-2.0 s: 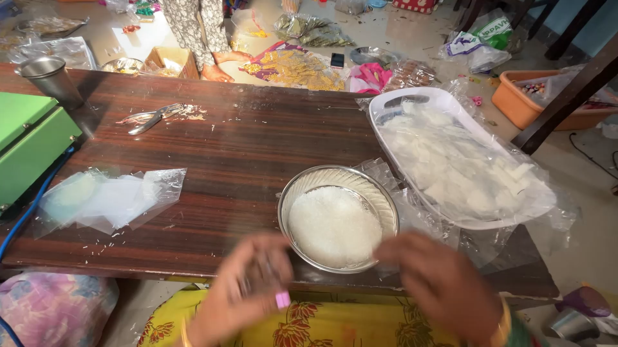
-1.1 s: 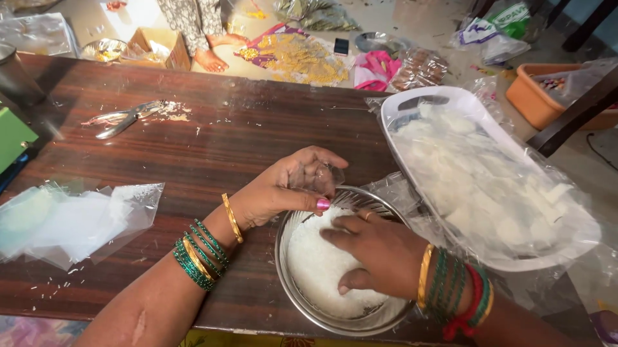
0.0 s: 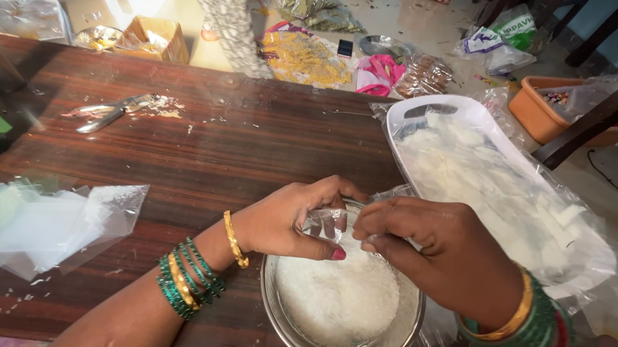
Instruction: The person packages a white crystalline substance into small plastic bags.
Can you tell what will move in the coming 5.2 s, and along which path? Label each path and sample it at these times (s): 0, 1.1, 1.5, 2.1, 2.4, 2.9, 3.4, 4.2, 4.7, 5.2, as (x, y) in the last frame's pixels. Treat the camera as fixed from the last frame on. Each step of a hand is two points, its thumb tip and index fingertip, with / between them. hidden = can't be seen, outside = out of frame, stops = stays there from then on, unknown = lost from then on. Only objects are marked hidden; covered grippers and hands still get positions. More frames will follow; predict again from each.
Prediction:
small clear plastic bag: (328, 227) (316, 213) (323, 223) (325, 221) (343, 212) (342, 187) (351, 188) (264, 147) (263, 157) (263, 157)
left hand: (337, 258)/(360, 200) (329, 224)/(358, 201) (326, 245)/(352, 212) (328, 233)/(359, 205) (345, 226)/(358, 201) (337, 189)/(327, 176) (343, 209)/(346, 203) (259, 145)/(253, 136) (275, 151)/(278, 102) (324, 179)/(327, 168)
right hand: (373, 247)/(363, 235) (393, 211)/(383, 207) (374, 230)/(354, 213) (355, 234)/(351, 223) (370, 212)/(374, 206) (366, 202)/(383, 154) (367, 196)/(372, 157) (423, 174)/(415, 175) (411, 210)/(393, 187) (404, 208)/(396, 197)

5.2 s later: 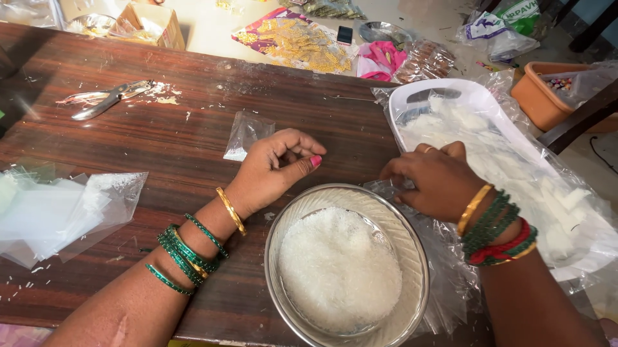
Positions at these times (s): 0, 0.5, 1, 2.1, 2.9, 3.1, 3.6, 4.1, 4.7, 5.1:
small clear plastic bag: (384, 188) (355, 176) (349, 153) (330, 187) (324, 193) (326, 190) (331, 194) (332, 191) stops
left hand: (317, 164)/(320, 153) (330, 176)/(335, 150) (330, 171)/(339, 169) (324, 178)/(327, 169) (337, 214)/(360, 151) (337, 208)/(352, 168) (344, 209)/(349, 183) (338, 210)/(345, 182) (333, 211)/(340, 187) (334, 210)/(345, 183)
right hand: (396, 194)/(388, 183) (371, 170)/(373, 172) (381, 154)/(378, 157) (346, 219)/(348, 212) (344, 217)/(315, 195) (343, 219)/(321, 198) (366, 213)/(348, 193) (371, 200)/(337, 190) (370, 194)/(331, 193) (376, 186)/(372, 186)

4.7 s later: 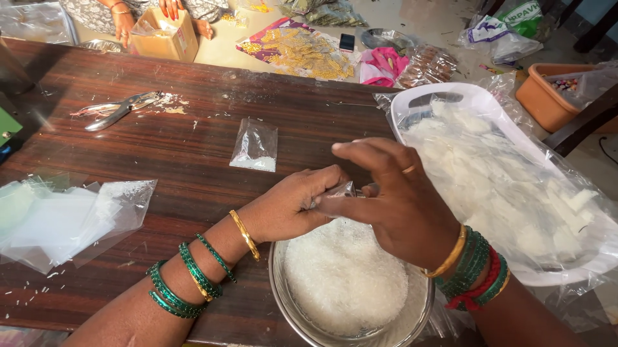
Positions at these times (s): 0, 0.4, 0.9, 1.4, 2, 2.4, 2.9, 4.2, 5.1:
left hand: (332, 218)/(338, 194) (333, 217)/(344, 191) (339, 220)/(340, 196) (336, 221)/(344, 197) (339, 219)/(351, 194) (334, 224)/(349, 199) (336, 219)/(348, 198) (337, 231)/(341, 204) (345, 219)/(360, 195)
right hand: (367, 201)/(329, 201) (373, 193)/(369, 194) (352, 202)/(333, 193) (362, 201)/(340, 196) (365, 219)/(356, 212) (372, 218)/(365, 201) (374, 303)/(359, 273) (373, 217)/(349, 199) (365, 204)/(364, 190)

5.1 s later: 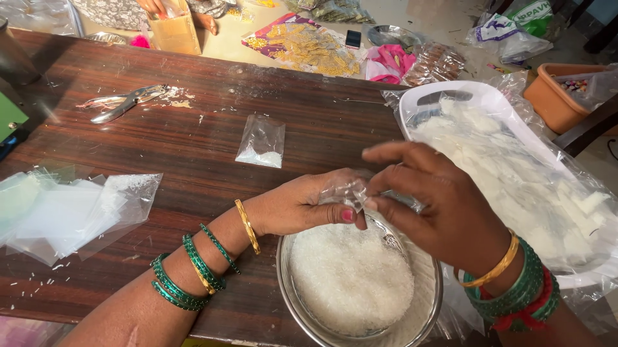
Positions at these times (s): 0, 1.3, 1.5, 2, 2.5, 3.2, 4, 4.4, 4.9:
small clear plastic bag: (346, 195) (356, 164) (350, 167) (353, 188) (355, 204) (267, 153) (248, 168) stops
small clear plastic bag: hidden hidden hidden hidden hidden hidden (385, 183) (371, 155) (370, 160)
small clear plastic bag: hidden hidden hidden hidden hidden hidden hidden (362, 157) (349, 163)
left hand: (354, 218)/(368, 194) (332, 155)/(350, 161) (349, 191)/(360, 146) (343, 210)/(362, 164) (349, 215)/(351, 204) (265, 149)/(268, 128) (327, 172)/(334, 147) (352, 180)/(340, 128) (335, 160)/(323, 164)
right hand: (375, 203)/(375, 189) (376, 182)/(376, 193) (374, 184)/(378, 194) (380, 205)/(383, 215) (365, 208)/(363, 214) (413, 158)/(413, 154) (397, 187)/(401, 180) (388, 150)/(403, 152) (385, 156)/(384, 137)

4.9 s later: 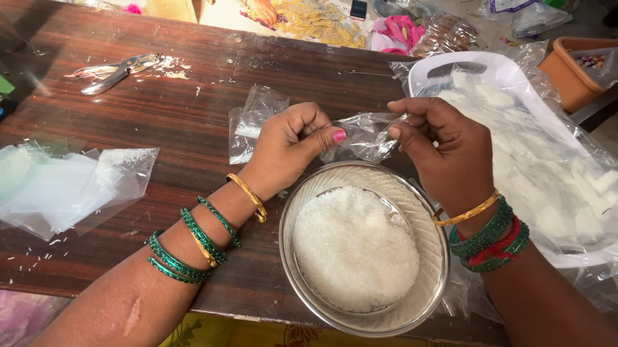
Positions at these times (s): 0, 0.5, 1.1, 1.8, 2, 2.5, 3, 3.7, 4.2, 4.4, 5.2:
small clear plastic bag: (379, 135) (393, 105) (375, 125) (368, 140) (368, 147) (364, 155) (355, 175) (354, 181) (348, 190) (349, 185) (348, 182)
small clear plastic bag: (355, 138) (357, 150) (358, 154) hidden hidden hidden hidden hidden hidden hidden hidden
left hand: (341, 135)/(328, 140) (327, 154)/(328, 143) (331, 116)/(318, 90) (362, 174)/(354, 165) (361, 177)/(355, 161) (350, 163)/(354, 159) (345, 180)/(341, 178) (343, 181)/(338, 182) (350, 143)/(351, 127) (349, 154)/(348, 147) (351, 203)/(388, 136)
right hand: (394, 130)/(394, 110) (428, 107)/(433, 108) (399, 129)/(411, 127) (376, 168)/(381, 179) (373, 172)/(368, 186) (392, 168)/(381, 151) (360, 199)/(356, 184) (370, 240)/(352, 207) (389, 238)/(326, 215) (387, 230)/(324, 209) (376, 225)/(339, 188)

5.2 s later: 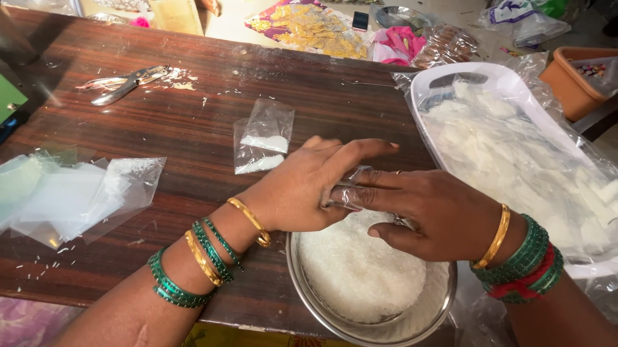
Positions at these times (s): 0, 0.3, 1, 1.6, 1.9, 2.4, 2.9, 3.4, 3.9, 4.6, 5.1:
small clear plastic bag: (348, 191) (344, 184) (343, 184) (342, 187) (343, 186) (346, 184) (346, 187) (365, 182) (372, 173) (360, 173) (367, 156)
left hand: (351, 211)/(386, 145) (347, 206)/(383, 145) (345, 209)/(384, 147) (349, 215)/(383, 147) (352, 215)/(383, 146) (353, 214)/(378, 143) (356, 224)/(377, 141) (360, 189)/(368, 168) (359, 179)/(347, 170) (357, 194)/(370, 138) (353, 184)/(363, 122)
right hand: (376, 233)/(339, 197) (420, 205)/(400, 200) (376, 261)/(359, 253) (368, 199)/(352, 181) (363, 195)/(357, 177) (394, 178)/(375, 168) (376, 201)/(370, 190) (393, 186)/(390, 180) (376, 191)/(372, 167) (372, 180)/(375, 174) (381, 172)/(378, 171)

